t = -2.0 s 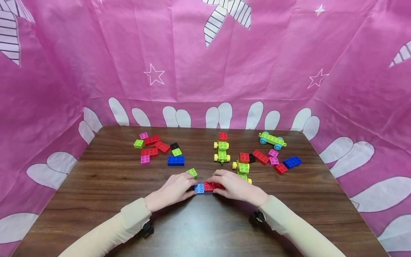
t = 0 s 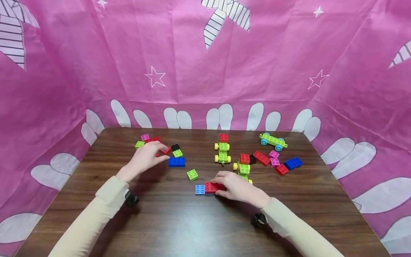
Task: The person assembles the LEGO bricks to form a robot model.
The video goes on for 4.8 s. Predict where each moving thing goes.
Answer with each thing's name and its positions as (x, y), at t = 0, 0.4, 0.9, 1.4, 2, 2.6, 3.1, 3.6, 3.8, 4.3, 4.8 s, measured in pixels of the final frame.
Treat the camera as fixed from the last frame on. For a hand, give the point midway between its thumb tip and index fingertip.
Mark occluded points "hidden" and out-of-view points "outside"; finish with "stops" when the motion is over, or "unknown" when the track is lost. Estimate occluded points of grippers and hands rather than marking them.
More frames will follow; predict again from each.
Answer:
long red brick: (166, 150) (164, 149) (164, 148) (165, 148) (165, 148) (165, 146) (160, 142) (166, 148) (170, 153) (176, 162) (182, 170)
left hand: (171, 156) (166, 152) (168, 150) (168, 151) (168, 151) (168, 148) (164, 145) (171, 152) (175, 157) (180, 165) (186, 173)

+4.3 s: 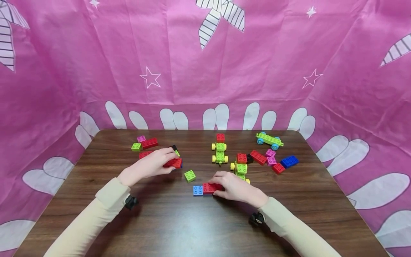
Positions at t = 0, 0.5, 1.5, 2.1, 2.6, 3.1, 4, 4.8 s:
long red brick: (173, 163) (180, 171) (190, 188) (194, 189) (195, 188) stops
left hand: (178, 166) (184, 174) (196, 192) (198, 192) stops

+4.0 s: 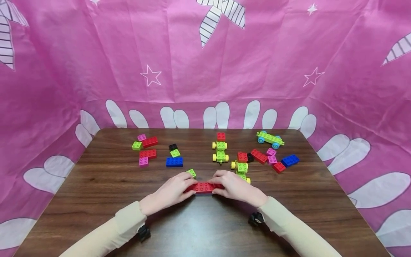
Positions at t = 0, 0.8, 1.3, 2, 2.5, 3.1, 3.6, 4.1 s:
light blue brick: hidden hidden hidden hidden hidden (209, 200) (221, 185) (234, 170)
long red brick: (212, 187) (212, 188) (212, 188) (214, 191) (215, 191) (219, 192) (232, 178) (245, 164)
long red brick: (196, 187) (198, 187) (197, 188) (197, 191) (198, 191) (200, 194) (212, 179) (225, 163)
left hand: (200, 191) (202, 191) (202, 191) (201, 195) (203, 196) (203, 177) (205, 158) (213, 146)
right hand: (213, 190) (212, 190) (213, 191) (213, 194) (214, 195) (218, 195) (231, 182) (244, 168)

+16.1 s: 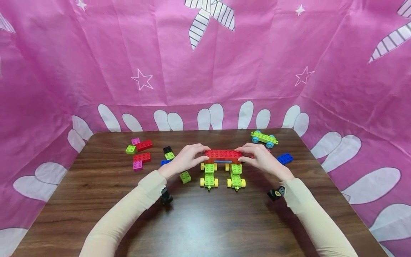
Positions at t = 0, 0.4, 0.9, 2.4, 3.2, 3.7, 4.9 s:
left hand: (214, 155) (213, 155) (210, 155) (168, 149) stops

